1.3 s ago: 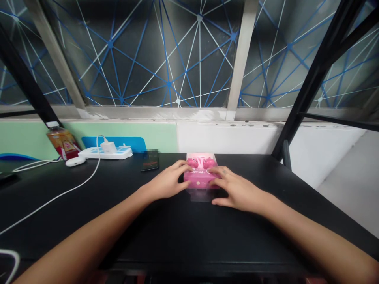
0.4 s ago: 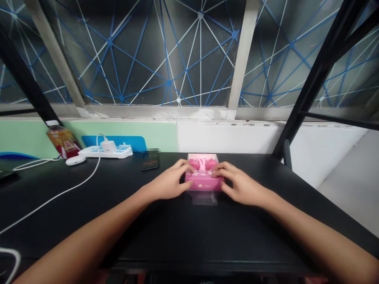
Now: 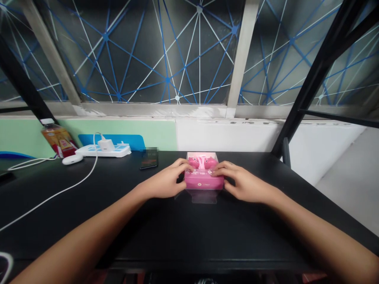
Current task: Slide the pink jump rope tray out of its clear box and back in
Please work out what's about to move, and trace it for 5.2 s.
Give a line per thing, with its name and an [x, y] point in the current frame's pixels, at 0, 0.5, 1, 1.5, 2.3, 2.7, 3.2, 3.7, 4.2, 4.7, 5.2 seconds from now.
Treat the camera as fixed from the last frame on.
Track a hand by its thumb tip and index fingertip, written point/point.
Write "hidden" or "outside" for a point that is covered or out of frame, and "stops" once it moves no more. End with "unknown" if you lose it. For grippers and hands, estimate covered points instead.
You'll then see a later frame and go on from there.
pink jump rope on cardboard tray: [203, 170] [204, 172] [203, 175] [205, 177] [213, 210] [210, 210] [210, 210] [207, 209] [211, 205] [211, 209] [212, 208]
clear plastic box: [203, 168] [204, 170] [203, 169] [204, 167] [204, 157] [202, 157] [202, 157] [202, 157] [203, 156] [200, 159] [200, 159]
left hand: [188, 183]/[198, 174] [193, 175]/[198, 175] [193, 179]/[196, 174] [193, 177]/[194, 171] [193, 165]/[192, 154] [200, 190]/[194, 184] [197, 190]/[190, 183] [195, 189]/[187, 182] [196, 171]/[196, 155] [193, 171]/[189, 162] [193, 168]/[193, 162]
right hand: [225, 183]/[211, 178] [221, 179]/[214, 179] [214, 202]/[208, 194] [215, 214]/[206, 218] [226, 195]/[220, 190] [216, 190]/[214, 182] [218, 188]/[214, 181] [206, 215]/[198, 195] [210, 222]/[196, 208] [212, 227]/[197, 214] [211, 225]/[198, 212]

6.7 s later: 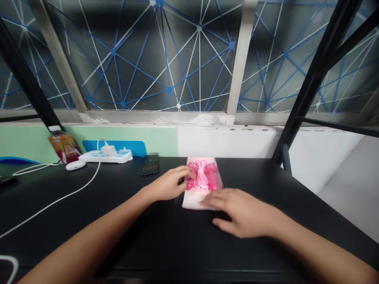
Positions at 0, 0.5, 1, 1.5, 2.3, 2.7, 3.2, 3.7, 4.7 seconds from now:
pink jump rope on cardboard tray: [202, 180] [202, 177] [202, 177] [200, 177] [201, 179] [201, 178] [202, 178] [202, 183] [209, 213]
clear plastic box: [202, 172] [201, 173] [202, 175] [200, 174] [201, 176] [201, 176] [202, 175] [202, 176] [203, 164]
left hand: [187, 182]/[197, 181] [192, 195]/[198, 179] [186, 191]/[194, 180] [189, 188]/[196, 181] [192, 190]/[195, 180] [188, 188]/[196, 181] [192, 186]/[198, 181] [194, 183]/[196, 182] [193, 172]/[194, 164]
right hand: [216, 219]/[202, 203] [218, 190]/[214, 170] [220, 191]/[214, 180] [217, 191]/[213, 191] [216, 188]/[211, 184] [221, 190]/[210, 185] [218, 185]/[211, 184] [213, 206]/[207, 190] [219, 202]/[214, 195]

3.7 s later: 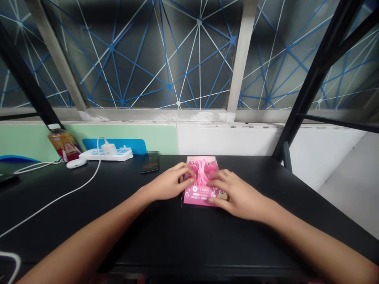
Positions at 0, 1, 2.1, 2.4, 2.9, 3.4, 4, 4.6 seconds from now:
pink jump rope on cardboard tray: [203, 180] [209, 210] [205, 211] [207, 211] [206, 207] [211, 203] [210, 190] [206, 184]
clear plastic box: [203, 172] [203, 161] [201, 160] [201, 160] [201, 160] [202, 164] [207, 167] [206, 170]
left hand: [194, 180]/[196, 178] [192, 169]/[194, 161] [194, 192]/[189, 188] [195, 193]/[188, 188] [197, 182]/[194, 179] [189, 171]/[191, 167] [191, 180]/[198, 178] [189, 182]/[195, 182]
right hand: [213, 202]/[207, 187] [219, 198]/[215, 192] [212, 190]/[214, 186] [211, 192]/[216, 183] [201, 222]/[194, 205] [205, 223]/[199, 203] [204, 199]/[202, 187] [205, 237]/[197, 215]

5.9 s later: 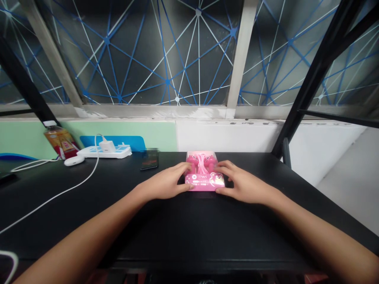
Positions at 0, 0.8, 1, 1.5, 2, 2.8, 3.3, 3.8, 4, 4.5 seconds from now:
left hand: [192, 187]/[196, 172] [186, 183]/[194, 173] [186, 184]/[193, 174] [188, 180]/[196, 172] [189, 179]/[196, 171] [188, 180]/[195, 171] [188, 180]/[195, 172] [191, 176]/[195, 172] [192, 179]/[194, 174] [188, 181]/[194, 176]
right hand: [220, 192]/[211, 170] [223, 181]/[215, 172] [223, 185]/[216, 174] [220, 184]/[212, 182] [218, 199]/[212, 183] [218, 197]/[212, 186] [218, 197]/[212, 185] [219, 185]/[215, 183] [220, 181]/[214, 180] [224, 183]/[212, 180]

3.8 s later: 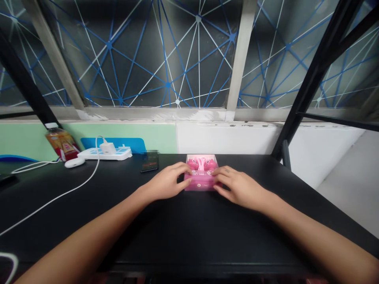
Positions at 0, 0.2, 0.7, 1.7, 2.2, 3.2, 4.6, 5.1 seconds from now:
pink jump rope on cardboard tray: [201, 172] [201, 173] [202, 174] [203, 179] [204, 188] [206, 208] [205, 204] [206, 192]
clear plastic box: [201, 170] [201, 171] [202, 172] [202, 171] [201, 165] [200, 160] [197, 161] [202, 166]
left hand: [191, 179]/[195, 176] [192, 182]/[194, 177] [187, 184]/[194, 179] [193, 183]/[198, 176] [192, 170]/[192, 167] [196, 189]/[190, 184] [187, 170]/[188, 163] [187, 177]/[193, 173]
right hand: [217, 188]/[214, 186] [218, 184]/[213, 184] [222, 186]/[211, 183] [217, 207]/[208, 185] unknown

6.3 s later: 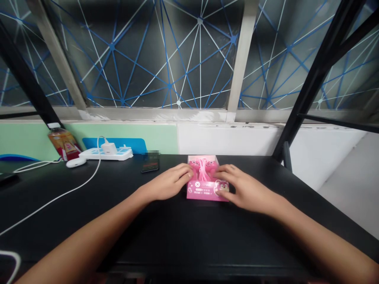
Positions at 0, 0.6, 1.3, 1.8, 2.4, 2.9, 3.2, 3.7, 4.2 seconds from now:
left hand: [193, 176]/[196, 180] [189, 186]/[195, 176] [191, 186]/[197, 177] [191, 185]/[197, 177] [194, 184]/[199, 178] [196, 182]/[199, 177] [192, 184]/[198, 179] [192, 186]/[198, 182] [194, 181]/[196, 180]
right hand: [220, 193]/[211, 180] [220, 185]/[216, 178] [223, 186]/[217, 180] [220, 203]/[216, 192] [220, 192]/[214, 186] [221, 182]/[213, 180] [222, 187]/[211, 182] [219, 186]/[213, 182] [218, 183]/[211, 182]

